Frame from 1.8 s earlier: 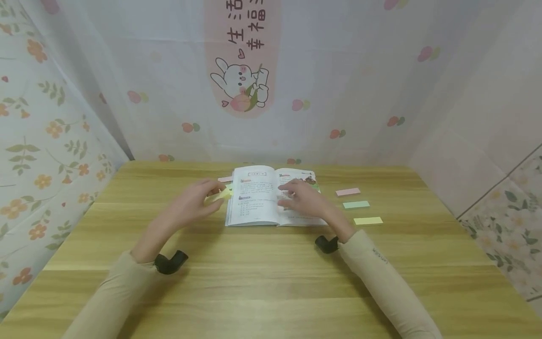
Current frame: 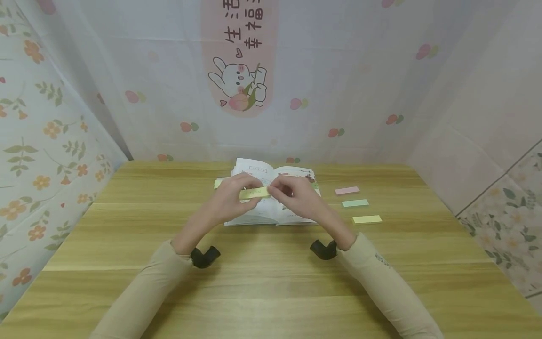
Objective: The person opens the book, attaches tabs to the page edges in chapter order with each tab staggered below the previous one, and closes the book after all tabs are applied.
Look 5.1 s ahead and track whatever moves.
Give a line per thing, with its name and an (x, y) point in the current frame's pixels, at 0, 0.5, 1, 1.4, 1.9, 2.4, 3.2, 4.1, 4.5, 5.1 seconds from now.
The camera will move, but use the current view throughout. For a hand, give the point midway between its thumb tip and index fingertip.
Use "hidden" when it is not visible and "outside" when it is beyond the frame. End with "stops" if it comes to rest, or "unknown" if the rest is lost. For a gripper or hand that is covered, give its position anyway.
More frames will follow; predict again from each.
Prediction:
yellow sticky tab pad: (253, 193) (253, 191) (251, 190) (252, 188) (268, 186) (277, 192) (307, 196) (347, 212) (364, 224) (368, 231)
yellow tab with handwriting: (254, 192) (256, 188) (261, 182) (271, 172) (286, 170) (311, 167) (336, 155) (356, 145) (361, 143) (374, 137)
left hand: (264, 195) (260, 194) (257, 192) (258, 189) (275, 187) (284, 193) (315, 196) (353, 213) (368, 224) (374, 230)
right hand: (271, 193) (274, 189) (281, 183) (292, 175) (306, 174) (332, 173) (360, 162) (379, 153) (384, 151) (397, 146)

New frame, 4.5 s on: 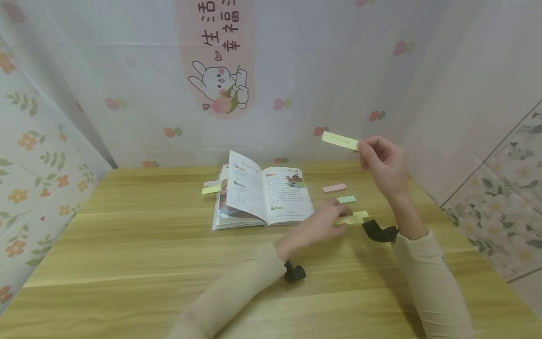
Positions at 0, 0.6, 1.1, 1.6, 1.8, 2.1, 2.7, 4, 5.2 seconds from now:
yellow sticky tab pad: (349, 220) (354, 227) stops
yellow tab with handwriting: (340, 141) (353, 135) (358, 133) (368, 129) (367, 129) (365, 131) (354, 135) (327, 141) (316, 181)
left hand: (353, 220) (359, 226) (359, 231) (358, 231) (358, 231) (362, 226) (334, 209) (292, 198) (292, 198)
right hand: (363, 148) (376, 142) (381, 140) (390, 138) (389, 138) (386, 139) (376, 142) (346, 147) (331, 182)

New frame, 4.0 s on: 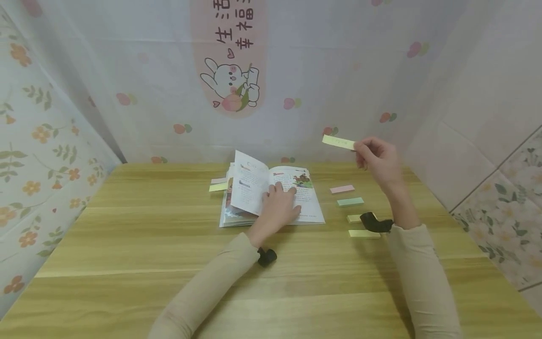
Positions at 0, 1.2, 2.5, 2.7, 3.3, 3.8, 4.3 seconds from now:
yellow tab with handwriting: (339, 142) (324, 182) (323, 194) stops
left hand: (300, 198) (300, 198) (300, 199) (301, 199) (312, 205) stops
right hand: (358, 149) (340, 183) (338, 195) (338, 195) (338, 196) (339, 196) (338, 189)

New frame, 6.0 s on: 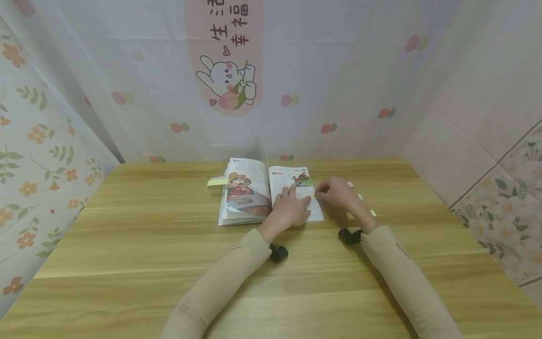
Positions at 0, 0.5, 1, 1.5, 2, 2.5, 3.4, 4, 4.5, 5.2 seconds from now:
left hand: (314, 205) (309, 202) (300, 201) (289, 202) (277, 203) (265, 203) (241, 212) (233, 211) (229, 211) (224, 195)
right hand: (319, 196) (317, 196) (312, 196) (301, 188) (288, 198) (274, 210) (264, 217) (262, 214) (264, 213) (258, 211)

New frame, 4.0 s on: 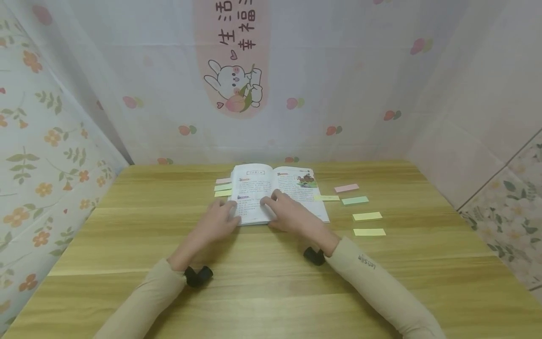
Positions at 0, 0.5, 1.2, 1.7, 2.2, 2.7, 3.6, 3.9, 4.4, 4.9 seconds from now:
blue-covered illustrated book: (274, 196) (275, 195) (271, 194) (265, 194) (261, 195) (266, 196) (272, 193) (273, 192) (273, 192) (268, 194)
left hand: (239, 212) (235, 211) (231, 196) (232, 189) (239, 185) (259, 188) (275, 199) (277, 203) (275, 209) (271, 214)
right hand: (267, 215) (270, 214) (264, 212) (255, 213) (252, 209) (259, 191) (275, 178) (282, 182) (289, 189) (287, 201)

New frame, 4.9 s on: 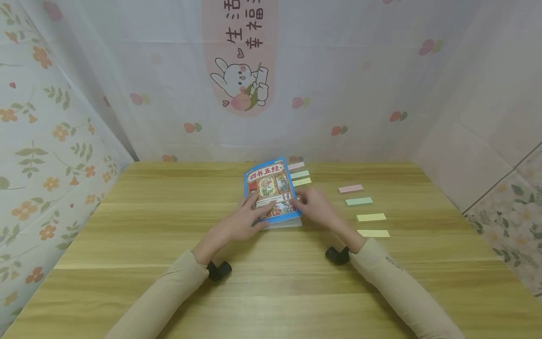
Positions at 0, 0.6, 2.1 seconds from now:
right hand: (291, 200) (292, 208) (295, 224)

